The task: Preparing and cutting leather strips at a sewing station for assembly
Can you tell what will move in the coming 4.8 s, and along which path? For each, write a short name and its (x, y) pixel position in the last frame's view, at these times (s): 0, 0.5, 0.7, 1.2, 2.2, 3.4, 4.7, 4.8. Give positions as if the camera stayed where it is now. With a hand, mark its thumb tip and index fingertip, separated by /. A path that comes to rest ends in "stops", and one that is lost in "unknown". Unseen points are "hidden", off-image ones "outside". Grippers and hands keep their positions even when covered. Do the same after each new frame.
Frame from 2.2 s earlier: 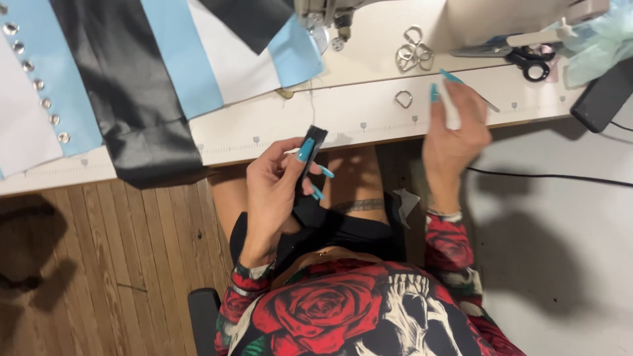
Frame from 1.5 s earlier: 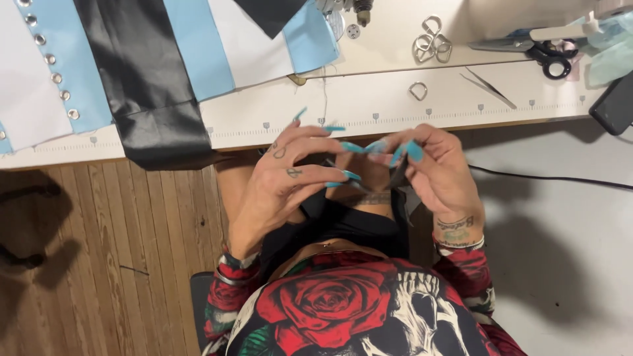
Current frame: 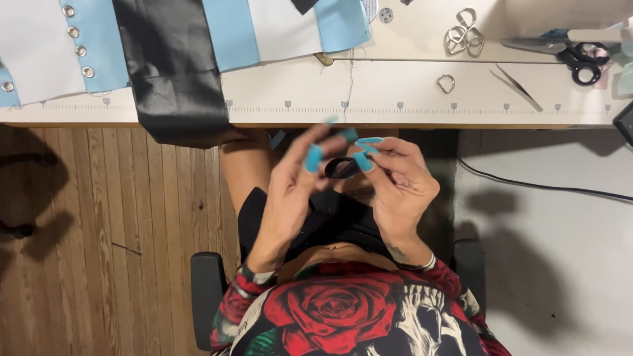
narrow black leather strip: (342, 167) (339, 170) (337, 175) (333, 168) (349, 176) (370, 168) (292, 222) (292, 203)
mint green tulle bundle: (625, 74) (625, 74) (625, 74) (625, 74) (625, 74) (625, 74) outside outside
left hand: (318, 160)/(325, 125) (338, 185)/(336, 168) (338, 190)/(336, 173) (323, 186)/(332, 176) (339, 194)/(347, 181) (388, 202)/(354, 132) (297, 217)/(318, 220) (300, 211)/(322, 209)
right hand: (357, 159)/(368, 153) (355, 177)/(367, 142) (340, 170)/(345, 157) (357, 177)/(355, 155) (378, 173)/(363, 166) (415, 159)/(410, 146) (592, 94)/(604, 78) (583, 100)/(595, 74)

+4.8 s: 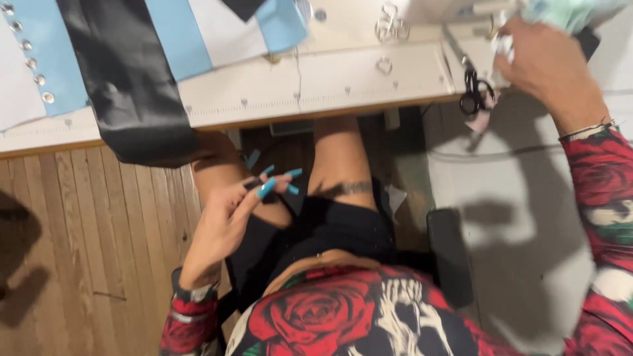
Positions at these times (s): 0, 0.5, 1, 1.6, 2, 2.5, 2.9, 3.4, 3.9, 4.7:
black-handled scissors: (469, 75) (469, 75) (501, 82) (332, 184) (330, 190) (335, 191) (336, 189) (329, 175) (511, 87) (481, 58)
narrow black leather strip: (254, 185) (282, 199) (280, 156) (250, 128) (254, 139) (259, 140) (260, 139) (276, 147) (194, 100) (243, 113)
mint green tulle bundle: (566, 10) (544, 19) stops
left hand: (262, 190)/(285, 188) (286, 194)/(300, 207) (291, 160)/(308, 176) (260, 132)/(268, 159) (266, 142)/(269, 171) (274, 148)/(271, 171) (272, 144)/(276, 168) (287, 156)/(283, 180) (198, 104)/(174, 115) (238, 114)/(245, 117)
right hand: (500, 60)/(504, 38) (495, 106)/(513, 89) (502, 104)/(513, 109) (372, 214)/(349, 222) (365, 218)/(346, 232) (373, 218)/(351, 233) (378, 214)/(347, 229) (366, 204)/(328, 208) (489, 123)/(496, 110) (509, 60)/(503, 50)

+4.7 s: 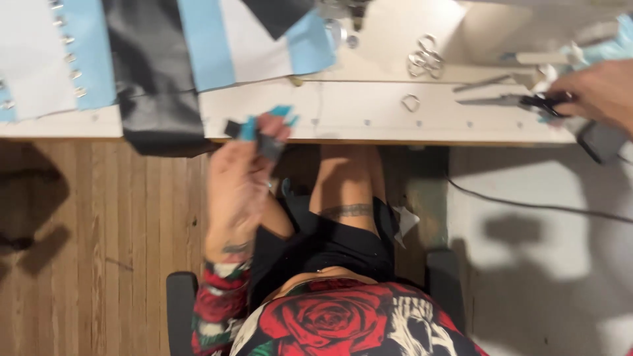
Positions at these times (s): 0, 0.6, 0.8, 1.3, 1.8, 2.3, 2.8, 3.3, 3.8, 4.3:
narrow black leather strip: (253, 138) (292, 143) (300, 152) (352, 176) (390, 147) (385, 195) (387, 218) (383, 223) hidden hidden
left hand: (249, 139)/(255, 142) (298, 135)/(313, 133) (312, 146)/(305, 160) (357, 177)/(332, 199) (343, 124)/(354, 100) (311, 196)/(316, 179) (285, 182)/(280, 161) (279, 163)/(278, 154) (263, 195)/(263, 176) (239, 189)/(239, 170)
right hand: (555, 109)/(551, 96) (553, 116)/(545, 101) (552, 111)/(545, 99) (359, 159)/(361, 165) (411, 125)/(405, 135) (404, 178)/(394, 181) (404, 208)/(396, 208) (400, 209)/(390, 211) (350, 178)/(347, 179) (347, 185)/(353, 181)

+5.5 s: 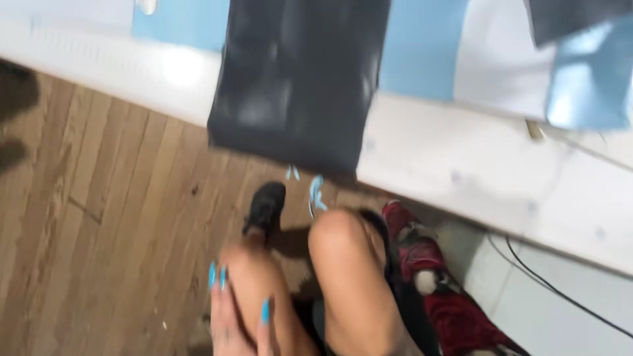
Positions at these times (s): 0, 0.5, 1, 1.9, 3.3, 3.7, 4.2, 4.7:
narrow black leather strip: hidden hidden hidden outside (621, 284) outside outside outside
right hand: (365, 128)/(369, 127) (338, 112)/(338, 106) (392, 198)/(384, 189) outside outside outside outside outside

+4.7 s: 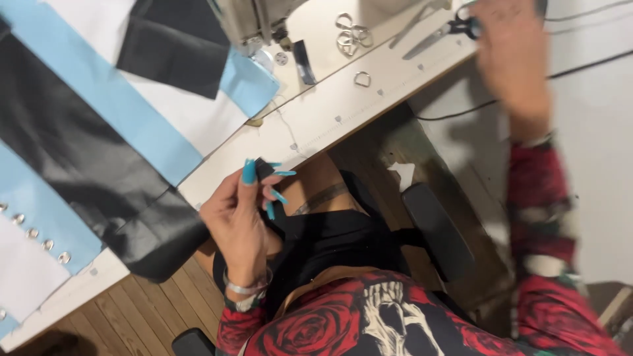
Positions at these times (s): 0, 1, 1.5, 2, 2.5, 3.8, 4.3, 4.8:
black-handled scissors: (450, 28) (424, 140) (287, 234) (285, 229) (307, 207) hidden hidden (446, 14)
narrow black leather strip: (262, 169) (231, 153) (219, 161) (227, 163) (260, 165) (128, 170) (172, 141) (121, 81)
blue, white and black corset panel: (59, 163) (59, 163) (59, 163) (59, 163) (59, 163) (4, 155) outside outside
wide black leather piece: (176, 44) (176, 44) (176, 44) (176, 44) (176, 44) (176, 44) (176, 44) (131, 56)
left hand: (249, 170)/(264, 164) (214, 160)/(234, 158) (202, 171)/(220, 160) (210, 172)/(229, 164) (248, 167)/(258, 163) (114, 164)/(122, 172) (158, 144)/(153, 117) (99, 76)/(105, 74)
right hand: (489, 34)/(472, 8) (410, 165)/(416, 150) (346, 254)/(322, 253) (349, 246)/(311, 241) (340, 238)/(335, 233) unknown

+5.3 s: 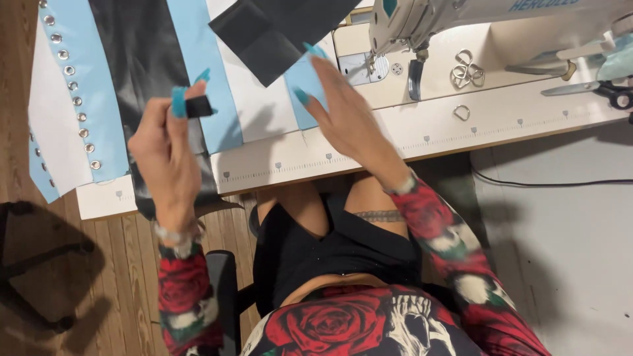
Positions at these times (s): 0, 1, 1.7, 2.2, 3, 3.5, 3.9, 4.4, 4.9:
narrow black leather strip: (198, 107) (374, 125) (350, 147) (354, 160) hidden hidden hidden hidden hidden
small black leather tab: hidden (282, 100) (274, 105) (274, 105) (274, 105) (274, 102) (302, 120) (344, 146) (337, 142)
left hand: (184, 101)/(201, 105) (285, 107)/(285, 98) (337, 149)/(343, 153) (346, 162)/(337, 162) (265, 196)/(260, 186) (307, 150)/(282, 114) (308, 185)/(315, 177) (331, 152)/(337, 134) (330, 147)/(332, 157)
right hand: (300, 94)/(309, 58) (389, 123)/(372, 131) (363, 137)/(356, 146) (379, 146)/(363, 171) (413, 163)/(399, 178) (420, 168)/(405, 181) (398, 158)/(388, 169) (362, 140)/(354, 159) (367, 139)/(355, 148)

